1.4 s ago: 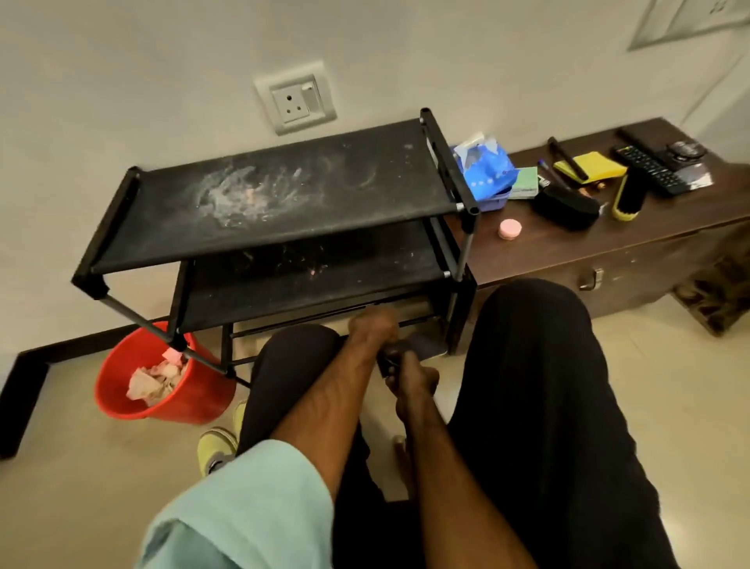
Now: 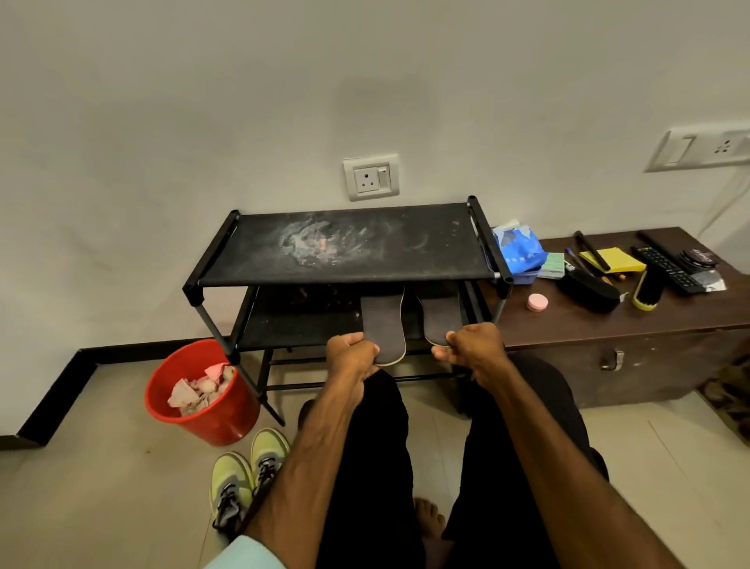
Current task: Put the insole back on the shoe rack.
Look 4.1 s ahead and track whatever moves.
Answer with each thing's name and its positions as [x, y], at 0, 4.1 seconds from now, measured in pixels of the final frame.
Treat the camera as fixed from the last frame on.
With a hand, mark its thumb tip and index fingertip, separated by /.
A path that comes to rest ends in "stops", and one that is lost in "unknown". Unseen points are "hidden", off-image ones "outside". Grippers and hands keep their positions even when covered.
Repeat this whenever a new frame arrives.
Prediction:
brown-grey insole: [383, 325] [404, 312]
left hand: [374, 352]/[375, 337] [413, 342]/[407, 348]

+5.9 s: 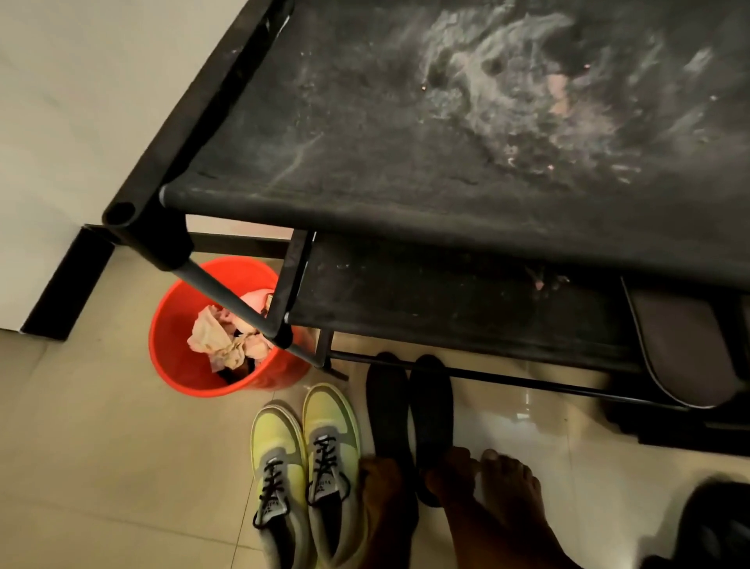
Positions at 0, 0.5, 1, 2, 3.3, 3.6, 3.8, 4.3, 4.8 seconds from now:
black insole: hidden hidden [367, 475] outside [410, 305] [411, 297] [421, 287] stops
black insole: hidden hidden [388, 489] [617, 467] [524, 317] [510, 305] [525, 309] stops

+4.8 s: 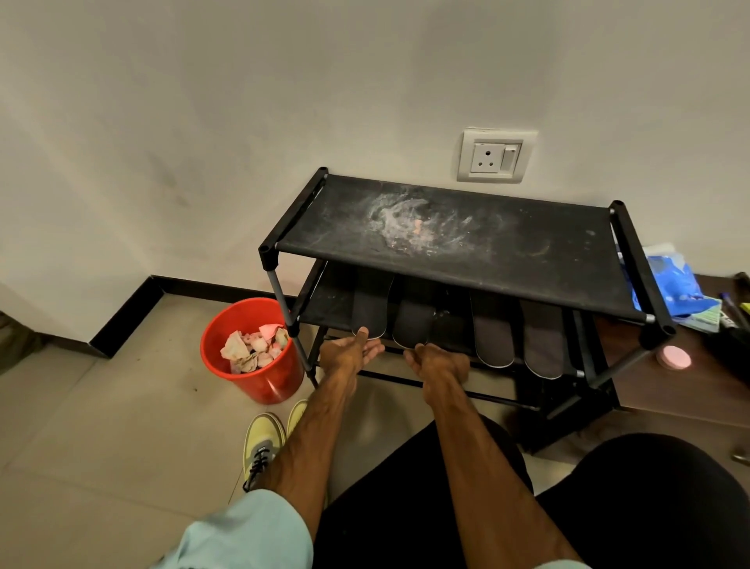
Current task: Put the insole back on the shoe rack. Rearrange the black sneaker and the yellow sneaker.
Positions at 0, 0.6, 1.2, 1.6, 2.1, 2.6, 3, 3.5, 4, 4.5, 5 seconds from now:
black sneaker: hidden hidden hidden hidden hidden hidden outside outside outside outside [634, 549]
left hand: [368, 334]/[369, 342] [366, 332]/[366, 342] [388, 368]/[385, 373] [447, 347]/[441, 358] [614, 369]/[613, 385] [660, 369]/[669, 385] [695, 388]/[704, 397] [667, 384]/[675, 404] [721, 399]/[714, 418] outside/[749, 559] outside
right hand: [415, 349]/[420, 345] [415, 352]/[418, 345] [421, 350]/[421, 355] [465, 320]/[449, 336] [624, 351]/[605, 379] [675, 340]/[665, 368] [704, 361]/[692, 388] [683, 359]/[673, 384] [728, 372]/[713, 395] outside outside

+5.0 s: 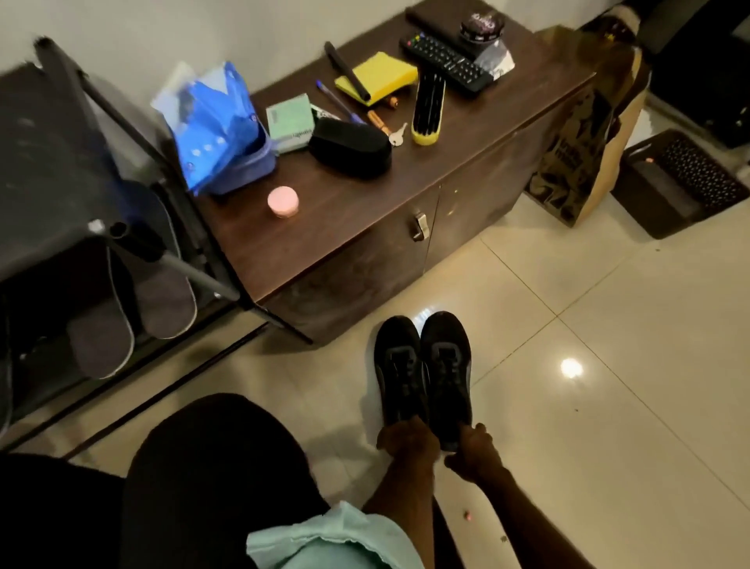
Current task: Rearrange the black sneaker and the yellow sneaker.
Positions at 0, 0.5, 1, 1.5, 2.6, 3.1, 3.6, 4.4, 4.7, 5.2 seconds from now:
black sneaker: [400, 370] [402, 367] [404, 396] hidden outside outside outside outside stops
black sneaker: [446, 373] [449, 370] [472, 383] hidden outside outside outside outside stops
left hand: [428, 442]/[408, 420] [420, 426]/[404, 415] [442, 423]/[409, 366] unknown
right hand: [449, 463]/[459, 431] [441, 433]/[455, 430] [452, 394]/[471, 352] unknown

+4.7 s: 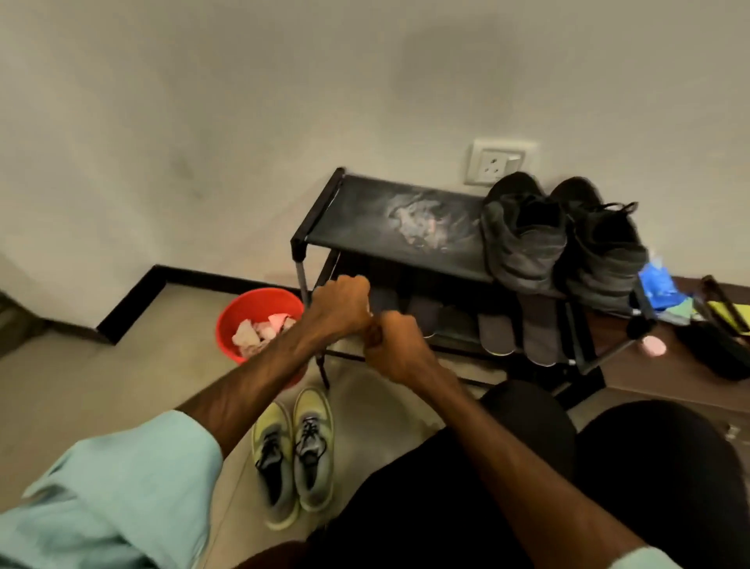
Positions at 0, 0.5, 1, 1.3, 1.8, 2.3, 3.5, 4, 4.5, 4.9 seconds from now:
yellow and grey sneaker: [274, 463] [274, 463] [271, 439] [273, 441] [275, 454] [234, 404] [369, 198] [376, 218] stops
yellow and grey sneaker: [313, 448] [313, 448] [311, 431] [313, 428] [313, 431] [297, 380] [467, 193] [456, 219] [445, 211] [443, 215]
left hand: [367, 310]/[359, 300] [289, 457]/[281, 446] [283, 524]/[272, 513] [294, 511]/[276, 505] [291, 476]/[266, 466] [245, 453]/[217, 416] [400, 282]/[368, 232] [386, 260]/[372, 221] [380, 247]/[368, 209] [383, 244]/[371, 205]
right hand: [373, 348]/[368, 347] [303, 470]/[304, 450] [317, 492]/[317, 478] [311, 462]/[318, 457] [311, 450]/[313, 422] [306, 410]/[294, 372] [458, 246]/[470, 185] [452, 249]/[460, 211] [443, 236]/[452, 199] [437, 245]/[452, 205]

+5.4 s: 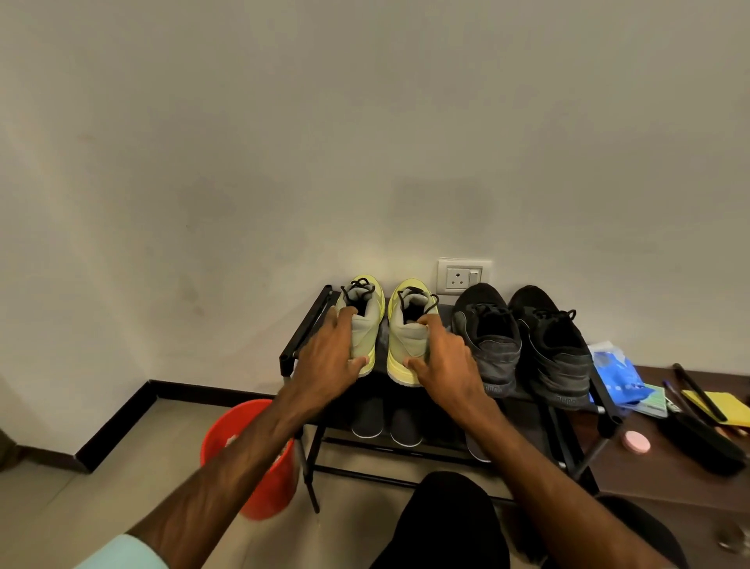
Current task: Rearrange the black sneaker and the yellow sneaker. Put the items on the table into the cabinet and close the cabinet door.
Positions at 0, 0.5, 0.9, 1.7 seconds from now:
yellow and grey sneaker: [360, 323] [346, 317] stops
left hand: [368, 360]/[355, 314] [486, 367]/[484, 342] [701, 437]/[707, 417] outside
right hand: [405, 360]/[421, 321] [486, 374]/[497, 344] [698, 437]/[695, 424] outside

